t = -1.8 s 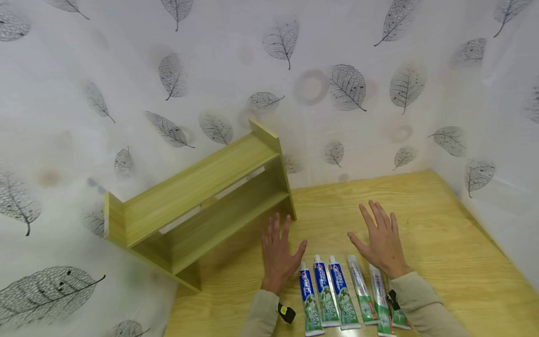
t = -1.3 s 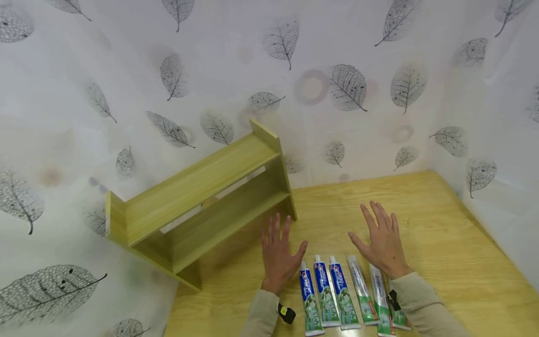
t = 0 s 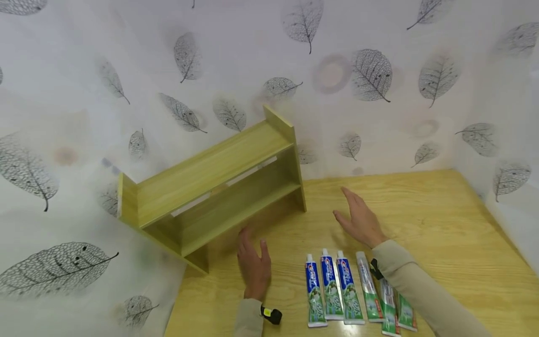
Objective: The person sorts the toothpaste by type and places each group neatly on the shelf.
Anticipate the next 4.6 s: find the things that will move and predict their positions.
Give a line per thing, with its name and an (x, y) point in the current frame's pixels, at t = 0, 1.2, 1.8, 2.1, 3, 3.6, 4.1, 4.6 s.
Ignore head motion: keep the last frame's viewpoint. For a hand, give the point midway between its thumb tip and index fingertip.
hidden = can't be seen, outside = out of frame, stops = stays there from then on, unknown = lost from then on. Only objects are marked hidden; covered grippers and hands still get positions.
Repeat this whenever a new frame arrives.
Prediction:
wooden two-tier shelf: (218, 190) (218, 190) (217, 190) (216, 190) (216, 190) (222, 189) (236, 184) (256, 177)
left hand: (255, 235) (198, 265) (195, 264) (194, 266) (196, 267) (198, 264) (209, 261) (220, 251)
right hand: (339, 200) (308, 199) (302, 198) (302, 196) (304, 197) (309, 201) (321, 206) (336, 206)

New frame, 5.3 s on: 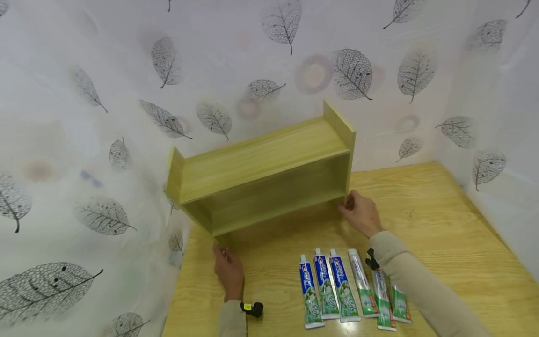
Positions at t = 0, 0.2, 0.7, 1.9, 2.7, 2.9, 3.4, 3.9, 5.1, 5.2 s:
wooden two-tier shelf: (265, 173) (270, 172) (280, 170) (299, 168) (311, 166) (312, 166) (312, 166) (312, 166) (321, 171) (321, 171)
left hand: (223, 246) (226, 243) (232, 239) (243, 234) (252, 232) (252, 231) (252, 231) (252, 231) (258, 234) (258, 233)
right hand: (343, 207) (347, 208) (356, 210) (372, 212) (382, 211) (383, 212) (383, 212) (383, 211) (394, 217) (394, 217)

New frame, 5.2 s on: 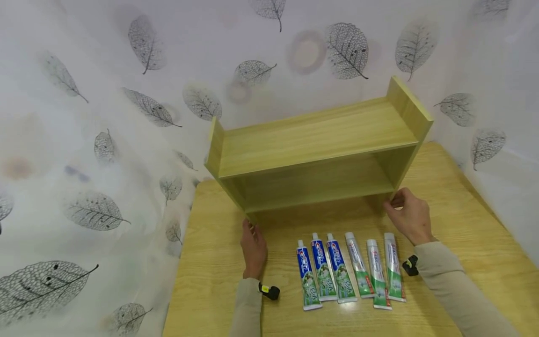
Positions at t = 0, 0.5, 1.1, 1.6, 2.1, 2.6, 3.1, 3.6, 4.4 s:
silver and green toothpaste tube: (393, 268) (393, 268) (393, 268) (393, 268) (393, 268) (392, 265) (391, 265) (392, 265) (402, 246)
right hand: (390, 201) (389, 202) (391, 220) (390, 249) (390, 261) (389, 263) (389, 263) (390, 267) (401, 251)

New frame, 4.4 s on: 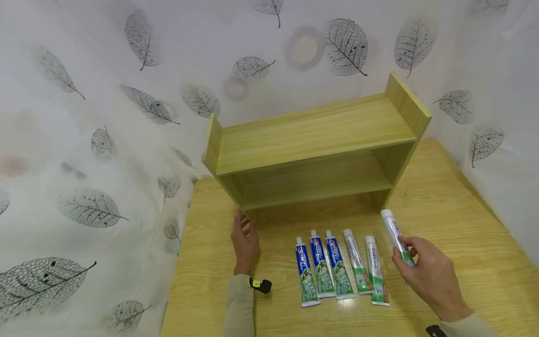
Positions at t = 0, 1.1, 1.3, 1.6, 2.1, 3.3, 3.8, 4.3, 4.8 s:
silver and green toothpaste tube: (400, 243) (407, 191) (405, 178) (405, 146) (395, 122) (370, 109) (368, 110) (370, 112) (370, 115)
right hand: (399, 249) (410, 202) (408, 186) (407, 155) (395, 127) (369, 110) (364, 109) (366, 108) (377, 124)

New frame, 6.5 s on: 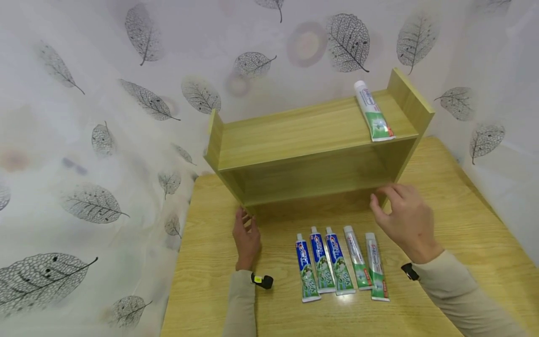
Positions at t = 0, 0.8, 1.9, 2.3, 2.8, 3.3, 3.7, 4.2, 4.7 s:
silver and green toothpaste tube: (376, 267) (376, 267) (376, 267) (376, 267) (374, 264) (376, 264) (376, 263) (377, 252) (379, 232)
right hand: (379, 196) (364, 225) (364, 250) (369, 258) (369, 262) (372, 267) (375, 270) (377, 262) (380, 245)

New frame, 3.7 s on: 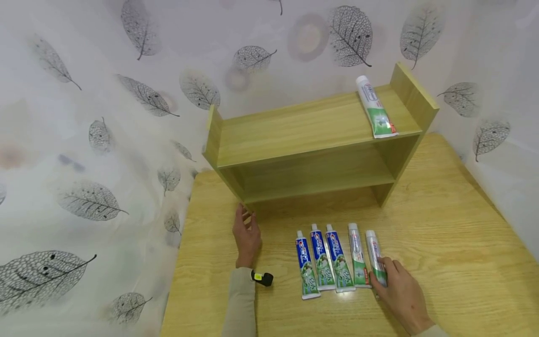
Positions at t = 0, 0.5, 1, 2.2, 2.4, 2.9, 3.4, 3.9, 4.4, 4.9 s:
silver and green toothpaste tube: (377, 262) (378, 252) (380, 232) (357, 194) (354, 189) (349, 175) (337, 133) (328, 115) stops
right hand: (376, 268) (377, 260) (381, 243) (364, 210) (363, 206) (358, 191) (345, 151) (334, 126) (330, 119) (329, 119)

